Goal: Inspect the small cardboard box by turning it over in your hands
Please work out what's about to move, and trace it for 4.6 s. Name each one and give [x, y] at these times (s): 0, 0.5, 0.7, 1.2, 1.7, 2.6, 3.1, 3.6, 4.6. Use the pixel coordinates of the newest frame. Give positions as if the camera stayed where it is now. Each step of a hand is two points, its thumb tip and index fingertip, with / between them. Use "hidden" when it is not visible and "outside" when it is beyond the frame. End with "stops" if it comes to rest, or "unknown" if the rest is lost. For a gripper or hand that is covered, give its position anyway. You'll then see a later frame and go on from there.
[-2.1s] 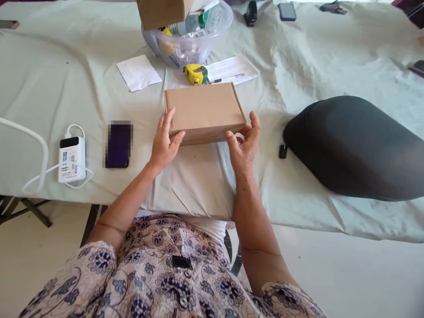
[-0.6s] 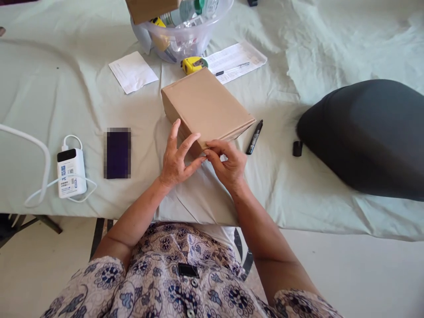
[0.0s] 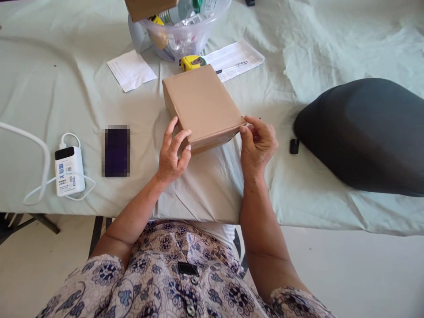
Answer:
small brown cardboard box: [203, 108] [200, 105] [204, 107] [202, 107] [195, 102] [209, 103] [210, 108] [200, 103] [206, 97]
left hand: [189, 148]/[189, 133] [173, 134]/[169, 131] [178, 136]/[178, 134] [180, 139]/[181, 130] [180, 144]/[180, 123] [197, 154]/[203, 141] [188, 147]/[186, 125] [174, 139]/[164, 117] [175, 136]/[159, 114]
right hand: [242, 123]/[242, 122] [229, 130]/[228, 133] [232, 131]/[236, 131] [238, 133]/[235, 122] [235, 132]/[230, 125] [203, 148]/[224, 129] [213, 139]/[209, 134] [234, 130]/[225, 127] [211, 144]/[235, 110]

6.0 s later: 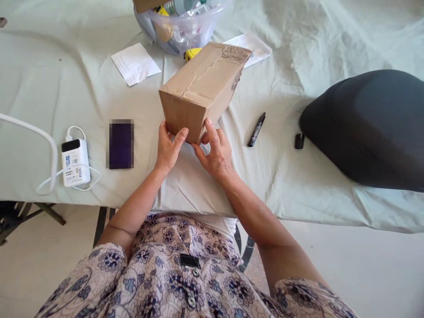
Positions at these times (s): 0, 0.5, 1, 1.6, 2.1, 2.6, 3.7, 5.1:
small brown cardboard box: [203, 89] [198, 91] [206, 96] [207, 87] [229, 96] [235, 95] [212, 106] [214, 109]
left hand: [187, 130]/[173, 116] [209, 142]/[160, 108] [184, 126]/[167, 107] [165, 117]/[172, 111] unknown
right hand: [195, 143]/[204, 118] [195, 145]/[191, 123] [203, 140]/[214, 117] [254, 119]/[249, 114] [276, 115]/[257, 127] [252, 127]/[252, 113] [218, 134]/[241, 117] [261, 119]/[245, 117]

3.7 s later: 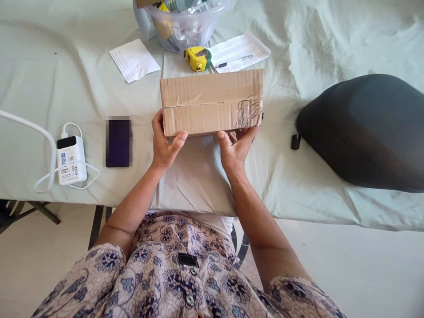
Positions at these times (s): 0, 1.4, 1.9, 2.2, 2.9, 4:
small brown cardboard box: [212, 104] [214, 108] [210, 98] [214, 100] [209, 102] [219, 110]
left hand: [183, 137]/[166, 110] [180, 137]/[167, 109] [181, 133]/[164, 108] [188, 138]/[169, 108] [194, 137]/[160, 114] [167, 135]/[158, 113]
right hand: [218, 133]/[240, 116] [261, 118]/[244, 117] [254, 119]/[250, 105] [245, 121]/[251, 108] [207, 133]/[245, 106] [280, 130]/[278, 98]

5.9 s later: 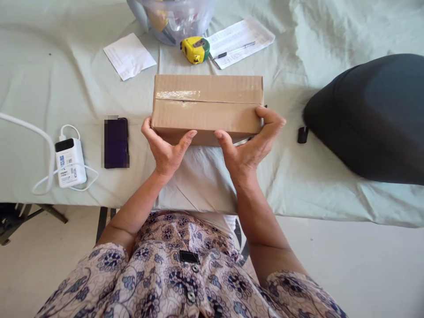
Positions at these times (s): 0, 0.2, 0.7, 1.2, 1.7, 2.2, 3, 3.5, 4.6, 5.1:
small brown cardboard box: [207, 109] [207, 108] [195, 106] [191, 94] [201, 94] [204, 94] [213, 102] [210, 101] [215, 108] [210, 95]
left hand: [195, 135]/[151, 117] [191, 133]/[151, 116] [185, 127]/[156, 100] [201, 152]/[189, 114] [196, 148]/[194, 121] [175, 136]/[184, 119] [171, 137]/[171, 109] [207, 163]/[184, 114] [160, 146]/[155, 109] unknown
right hand: [219, 135]/[251, 109] [220, 135]/[251, 109] [220, 136]/[230, 113] [203, 149]/[202, 125] [244, 122]/[238, 113] [228, 133]/[229, 120] [226, 131]/[229, 114] [216, 137]/[222, 120] [274, 107]/[259, 119] [254, 112]/[260, 95]

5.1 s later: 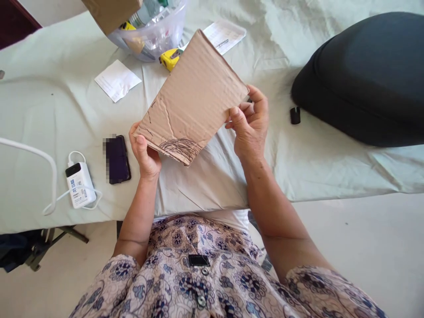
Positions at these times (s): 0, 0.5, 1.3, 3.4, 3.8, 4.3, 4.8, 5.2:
small brown cardboard box: [191, 101] [185, 95] [183, 110] [185, 96] [185, 90] [178, 87] [171, 81] [164, 70]
right hand: [233, 108]/[237, 91] [197, 140]/[210, 98] [207, 133]/[207, 100] unknown

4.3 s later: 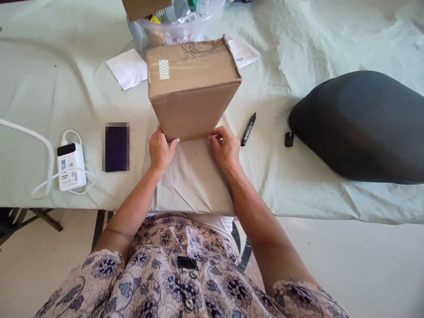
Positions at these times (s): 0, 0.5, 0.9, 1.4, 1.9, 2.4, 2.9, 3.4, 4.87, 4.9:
small brown cardboard box: [193, 87] [189, 80] [187, 68] [192, 108] [188, 101] [199, 104] [225, 98] [212, 92] [204, 83] [205, 82]
left hand: [176, 141]/[164, 125] [189, 139]/[162, 122] [182, 135]/[163, 119] [175, 133]/[164, 119] [165, 128]/[159, 114] [181, 139]/[162, 108] [181, 145]/[177, 123] [181, 137]/[169, 112] [187, 140]/[170, 124] [187, 139]/[170, 124]
right hand: [210, 137]/[210, 136] [193, 138]/[212, 121] [208, 132]/[216, 118] [222, 130]/[217, 122] [208, 139]/[213, 113] [205, 142]/[226, 107] [259, 143]/[270, 105] [227, 128]/[227, 115] [210, 129]/[216, 117] [210, 129]/[216, 118]

